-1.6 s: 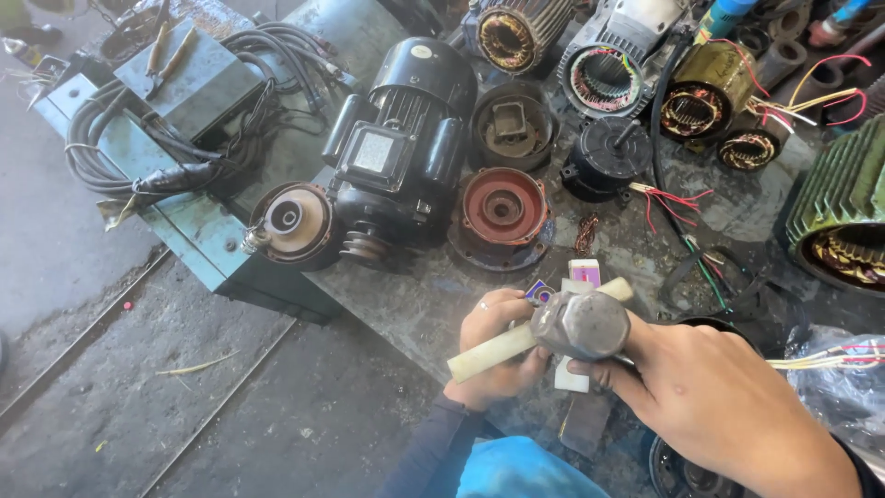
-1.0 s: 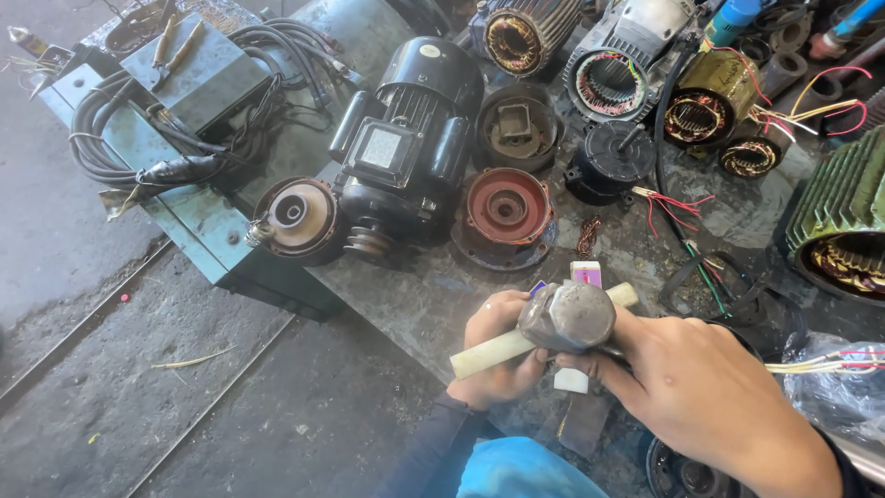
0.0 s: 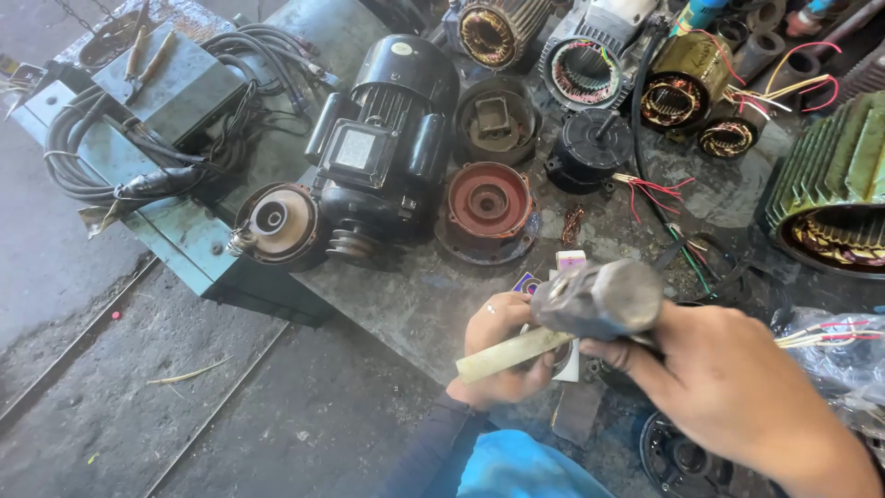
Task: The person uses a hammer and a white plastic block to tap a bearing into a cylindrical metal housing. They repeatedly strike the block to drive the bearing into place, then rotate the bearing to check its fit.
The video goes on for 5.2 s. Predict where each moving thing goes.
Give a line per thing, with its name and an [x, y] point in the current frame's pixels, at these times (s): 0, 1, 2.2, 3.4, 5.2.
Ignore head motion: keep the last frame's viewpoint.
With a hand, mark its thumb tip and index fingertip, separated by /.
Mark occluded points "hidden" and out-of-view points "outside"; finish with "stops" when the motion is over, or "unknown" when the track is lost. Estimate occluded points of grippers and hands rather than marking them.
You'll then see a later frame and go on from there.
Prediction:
steel hammer with metal handle: [606, 302] [586, 298] [557, 305] [581, 296] [609, 302]
long off-white plastic block: [532, 343] [516, 329] [504, 332] [517, 320] [525, 327]
cylindrical metal rotor with bearing: [557, 354] [541, 342] hidden hidden [546, 339]
left hand: [550, 350]/[547, 329] [529, 337]/[520, 304] [536, 334]/[521, 300] [538, 329]/[527, 301] [548, 333]/[534, 308]
right hand: [598, 350]/[633, 351] [578, 346]/[593, 325] [564, 350]/[576, 322] [574, 343]/[599, 331] [605, 353]/[615, 319]

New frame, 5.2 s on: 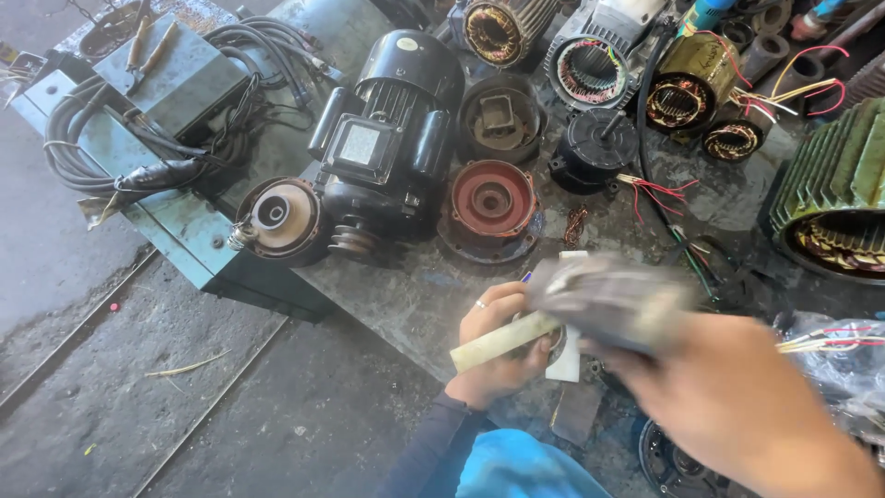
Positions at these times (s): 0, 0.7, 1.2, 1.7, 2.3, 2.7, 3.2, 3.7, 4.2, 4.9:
steel hammer with metal handle: [615, 304] [593, 291] [573, 329] [592, 302] [645, 451] [709, 424] [572, 284] [575, 302] [645, 332] [576, 460]
long off-white plastic block: [530, 328] [517, 330] [518, 333] [515, 324] [565, 316] [559, 307] [508, 300] [513, 322] [549, 318] [532, 297]
cylindrical metal rotor with bearing: [550, 340] [548, 345] [539, 343] [530, 340] [569, 335] [559, 322] [558, 327] [556, 332] [555, 337] [541, 333]
left hand: [553, 334]/[539, 309] [545, 331]/[536, 305] [538, 337]/[533, 306] [523, 336]/[523, 313] [569, 325]/[564, 298] [559, 322]/[560, 304] [513, 313]/[523, 308] [524, 350]/[539, 302] [543, 333]/[558, 307] [521, 304]/[532, 282]
right hand: [611, 355]/[620, 322] [596, 351]/[602, 330] [599, 372]/[632, 373] [599, 355]/[623, 356] [617, 476]/[624, 494] [657, 479]/[684, 449] [541, 379]/[587, 389] [550, 385]/[606, 441] [613, 413]/[629, 393] [539, 409]/[553, 390]

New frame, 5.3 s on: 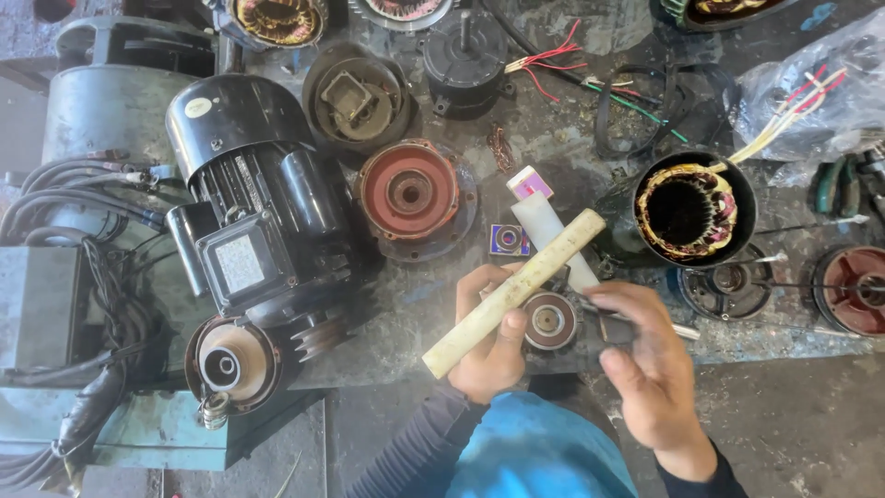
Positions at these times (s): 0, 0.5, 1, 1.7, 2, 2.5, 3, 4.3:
steel hammer with metal handle: [680, 331] [680, 331] [680, 331] [680, 331] [680, 331] [680, 331] [680, 331] [657, 337]
long off-white plastic block: [514, 293] [505, 310] [503, 301] [534, 320] [536, 322] [536, 325] [550, 340] [533, 333]
cylindrical metal rotor with bearing: [546, 321] [539, 343] [553, 332] [549, 333] [547, 337] [551, 339] [562, 353] [546, 340]
left hand: [516, 319]/[509, 280] [505, 332]/[502, 296] [501, 322]/[499, 281] [533, 346]/[531, 303] [538, 347]/[536, 304] [541, 350]/[539, 308] [569, 361]/[559, 318] [551, 347]/[541, 318]
right hand: [598, 341]/[594, 295] [556, 334]/[539, 308] [520, 354]/[570, 310] [514, 357]/[555, 290] [509, 356]/[545, 290] [518, 366]/[551, 303] [536, 373]/[559, 306] [651, 368]/[644, 369]

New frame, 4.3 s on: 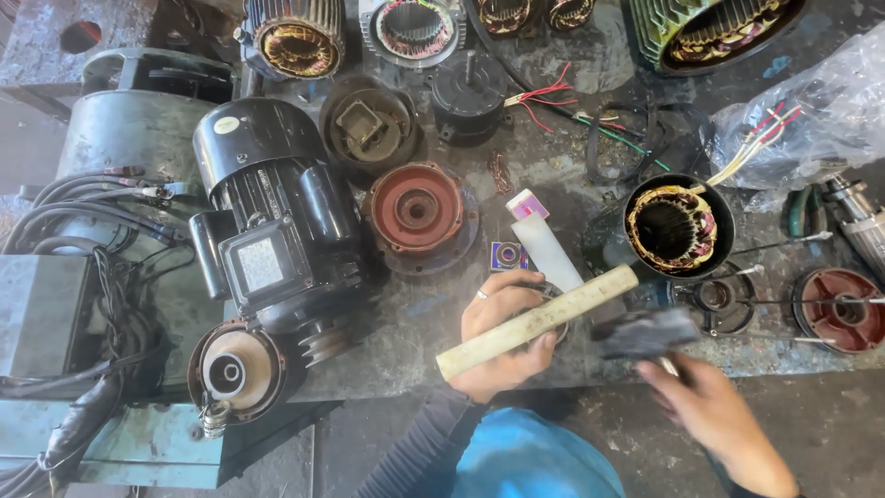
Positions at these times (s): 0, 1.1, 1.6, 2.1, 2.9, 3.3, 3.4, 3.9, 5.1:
steel hammer with metal handle: [650, 336] [758, 334] [623, 308] [755, 338] [628, 302] [663, 305] [648, 290] [601, 309] [810, 303]
long off-white plastic block: [538, 322] [547, 331] [537, 335] [549, 325] [544, 325] [552, 322] [555, 328] [524, 321] [577, 323]
cylindrical metal rotor with bearing: [550, 328] [564, 335] [563, 333] [563, 331] hidden hidden hidden hidden [571, 330]
left hand: [556, 333]/[545, 310] [573, 338]/[563, 314] [574, 333]/[564, 309] [572, 331]/[564, 312] [573, 329]/[570, 313] [576, 332]/[567, 309] [574, 336]/[570, 315] [555, 337]/[543, 300] [603, 349]/[590, 305]
right hand: [646, 374]/[640, 377] [694, 404]/[729, 342] [601, 355]/[643, 328] [639, 403]/[667, 355] [610, 353]/[657, 330] [615, 356]/[627, 323] [622, 349]/[685, 362] [585, 353]/[629, 337] [747, 376]/[828, 304]

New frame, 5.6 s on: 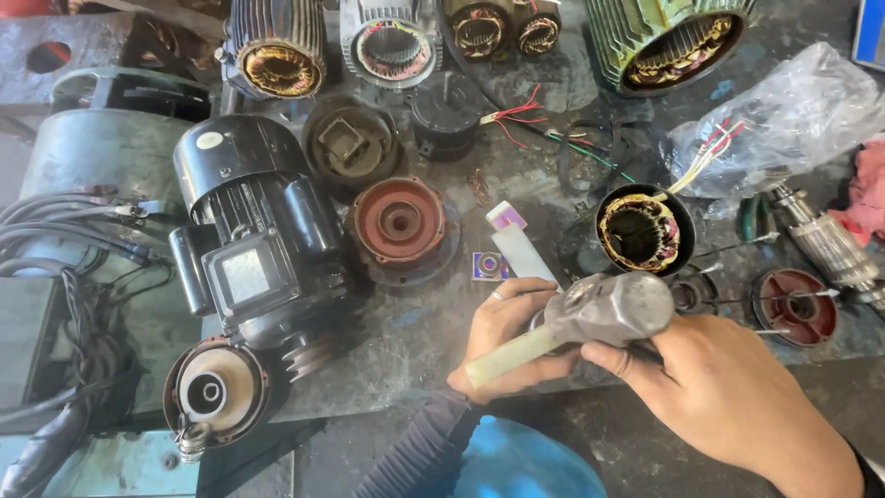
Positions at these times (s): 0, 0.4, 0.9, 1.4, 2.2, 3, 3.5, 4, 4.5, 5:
steel hammer with metal handle: [615, 310] [594, 298] [739, 280] [576, 298] [622, 396] [541, 282] stops
long off-white plastic block: [539, 342] [521, 318] [538, 304] [507, 303] [514, 307] [585, 250] [543, 255] [547, 229] stops
cylindrical metal rotor with bearing: [545, 329] [537, 326] [533, 317] [516, 322] [510, 317] [518, 306] [537, 329] [546, 347] [551, 338] [544, 328]
left hand: [577, 353]/[565, 305] [562, 332]/[553, 293] [558, 333]/[544, 290] [547, 336]/[532, 286] [541, 331]/[527, 289] [550, 328]/[526, 284] [551, 332]/[545, 311] [559, 347]/[552, 326] [553, 340]/[553, 315] [552, 341]/[524, 289]
right hand: [596, 360]/[645, 359] [576, 350]/[625, 338] [698, 332]/[712, 245] [562, 349]/[609, 342] [550, 337]/[560, 320] [600, 310]/[606, 269] [560, 283]/[563, 256] [535, 329]/[547, 330] [542, 363]/[548, 309] [556, 353]/[523, 306]

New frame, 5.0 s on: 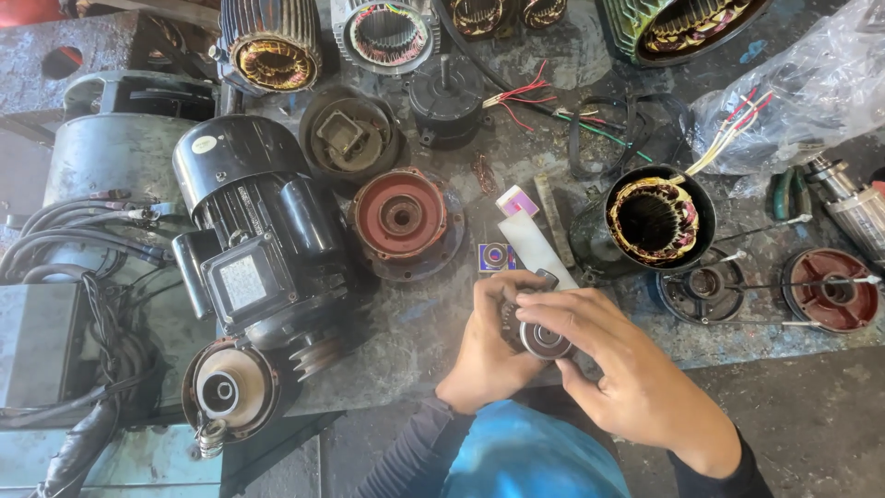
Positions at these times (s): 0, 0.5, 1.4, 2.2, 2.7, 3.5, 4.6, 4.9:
cylindrical metal rotor with bearing: [542, 332] [540, 329] [539, 315] [549, 341] [533, 337] [522, 324] [544, 348] [537, 344]
left hand: [552, 343]/[521, 291] [549, 345]/[511, 262] [565, 362]/[532, 276] [559, 350]/[525, 277] [543, 342]/[512, 278] [539, 331]/[504, 266] [557, 354]/[520, 288] [555, 358]/[513, 284]
right hand: [555, 358]/[517, 311] [526, 362]/[533, 286] [530, 390]/[491, 350] [546, 376]/[561, 305] [538, 379]/[554, 306] [545, 356]/[547, 303] [559, 328]/[538, 322] [538, 381]/[547, 324]

